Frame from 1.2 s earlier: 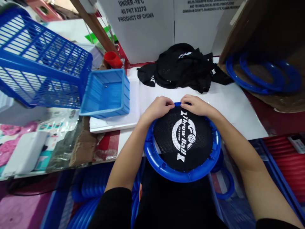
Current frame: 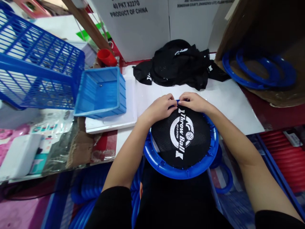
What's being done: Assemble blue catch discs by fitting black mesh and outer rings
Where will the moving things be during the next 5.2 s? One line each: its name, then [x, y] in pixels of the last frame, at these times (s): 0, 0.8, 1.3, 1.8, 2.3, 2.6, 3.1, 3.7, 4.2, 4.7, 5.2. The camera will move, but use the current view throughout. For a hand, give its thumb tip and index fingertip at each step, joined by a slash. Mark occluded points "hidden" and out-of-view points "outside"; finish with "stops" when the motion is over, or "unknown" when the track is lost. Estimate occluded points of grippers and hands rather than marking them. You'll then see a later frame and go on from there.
blue disc frame with black Throw Ball mesh: [181, 138] [181, 138] [186, 120] [182, 138] [185, 141] [186, 139] [186, 133] [183, 134] stops
left hand: [176, 107]/[177, 109] [176, 106]/[177, 109] [166, 100]/[168, 102] [180, 121]/[176, 116] [176, 126]/[169, 122] [175, 124]/[175, 121] [171, 107]/[171, 108] [169, 104]/[165, 105] [167, 104]/[167, 106] stops
right hand: [178, 102]/[180, 105] [178, 103]/[179, 105] [200, 93]/[198, 95] [193, 99]/[194, 101] [186, 114]/[183, 113] [182, 116]/[180, 116] [188, 104]/[190, 104] stops

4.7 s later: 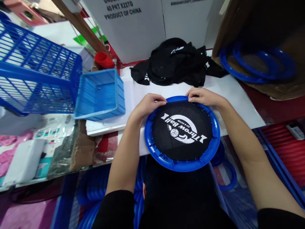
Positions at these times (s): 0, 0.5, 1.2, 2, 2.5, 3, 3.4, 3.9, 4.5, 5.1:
blue disc frame with black Throw Ball mesh: [182, 132] [183, 134] [183, 133] [185, 138] [184, 137] stops
left hand: [166, 103]/[167, 104] [165, 104]/[167, 104] [175, 110]/[178, 109] [172, 107]/[173, 108] [172, 107]/[172, 102] [171, 103]/[173, 104] [170, 103]/[174, 103] [170, 103]/[172, 101] [176, 103]/[177, 106] [173, 101]/[175, 102]
right hand: [188, 101]/[190, 103] [189, 101]/[191, 103] [183, 110]/[178, 107] [181, 108]/[183, 107] [182, 103]/[184, 103] [182, 101]/[184, 102] [183, 101]/[184, 102] [182, 102]/[184, 103] [177, 105]/[177, 107] [177, 103]/[178, 104]

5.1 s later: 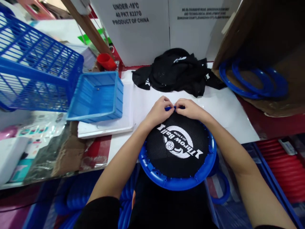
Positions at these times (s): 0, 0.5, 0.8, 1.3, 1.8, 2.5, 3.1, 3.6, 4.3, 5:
blue disc frame with black Throw Ball mesh: [178, 146] [176, 146] [175, 146] [179, 140] [173, 141] [148, 167] [131, 186] [132, 185] [122, 195] [129, 201]
blue outer ring: [260, 78] [262, 78] [274, 65] [200, 107] [180, 132] [124, 178] [108, 198] [121, 190] [105, 204] hidden
left hand: [172, 108]/[173, 110] [174, 112]/[177, 113] [168, 126]/[172, 117] [176, 180]/[178, 166] [185, 191]/[176, 153] [164, 211]/[151, 158] outside/[144, 162] outside/[152, 171] outside/[134, 179] outside/[137, 163]
right hand: [175, 111]/[176, 112] [240, 88]/[241, 84] [261, 75]/[258, 75] [237, 139]/[231, 134] [221, 154]/[226, 161] [192, 181]/[161, 172] unknown

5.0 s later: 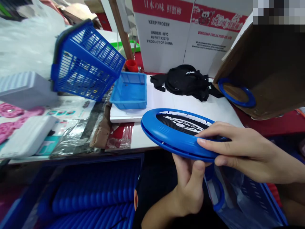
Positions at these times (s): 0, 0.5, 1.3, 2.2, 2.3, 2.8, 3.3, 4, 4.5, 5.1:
blue disc frame with black Throw Ball mesh: [184, 137] [190, 137] [180, 138] [179, 147] [178, 147] [187, 163] [185, 158] [179, 158] [174, 162] [179, 161]
blue outer ring: [184, 132] [190, 135] [180, 138] [179, 147] [178, 147] [187, 161] [185, 157] [179, 156] [174, 162] [179, 161]
left hand: [196, 159]/[175, 129] [187, 159]/[178, 132] [176, 157]/[168, 151] [166, 166]/[162, 156] [165, 166]/[161, 156] [163, 178]/[163, 160] [185, 176]/[184, 156] [164, 169]/[170, 151] unknown
right hand: [215, 163]/[193, 144] [206, 174]/[188, 153] [207, 149]/[210, 143] [210, 145]/[207, 145] [209, 147]/[206, 146] [212, 169]/[203, 150] [198, 169]/[189, 156] [198, 171]/[192, 151] [196, 175]/[191, 150] [193, 166]/[190, 155]

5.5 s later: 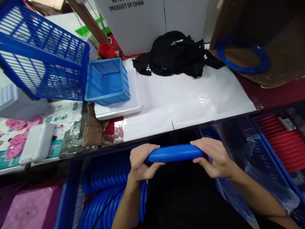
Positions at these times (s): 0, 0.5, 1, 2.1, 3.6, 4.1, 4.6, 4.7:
blue disc frame with black Throw Ball mesh: [175, 153] [169, 176] [167, 179] [174, 135] [189, 119] [180, 125] [165, 155] [169, 142]
blue outer ring: [175, 153] [169, 176] [167, 179] [174, 135] [189, 119] [180, 125] [165, 155] [169, 142]
left hand: [165, 161]/[160, 149] [129, 181]/[135, 161] [156, 208]/[159, 174] [160, 126]/[159, 122] [166, 142]/[163, 130] [149, 151]/[144, 135] unknown
right hand: [193, 160]/[188, 144] [211, 186]/[203, 163] [184, 197]/[179, 173] [181, 119]/[181, 116] [236, 101]/[220, 90] [217, 136]/[251, 89] [215, 128]/[220, 105] [215, 129]/[213, 110]

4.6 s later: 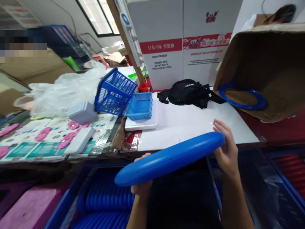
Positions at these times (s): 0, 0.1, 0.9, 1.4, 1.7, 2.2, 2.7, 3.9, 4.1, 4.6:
blue disc frame with black Throw Ball mesh: [170, 160] [175, 153] [150, 181] [146, 178] [128, 163] outside outside [107, 202] [105, 190] [103, 191]
blue outer ring: [170, 160] [175, 153] [150, 181] [146, 178] [128, 163] outside outside [107, 202] [105, 190] [103, 191]
right hand: [210, 144]/[213, 127] [210, 146]/[209, 131] [173, 196]/[166, 173] [153, 185]/[153, 173] [147, 166]/[141, 152] outside [141, 165]/[144, 163] [140, 162]/[141, 162] [139, 161]/[140, 162] [159, 165]/[161, 165]

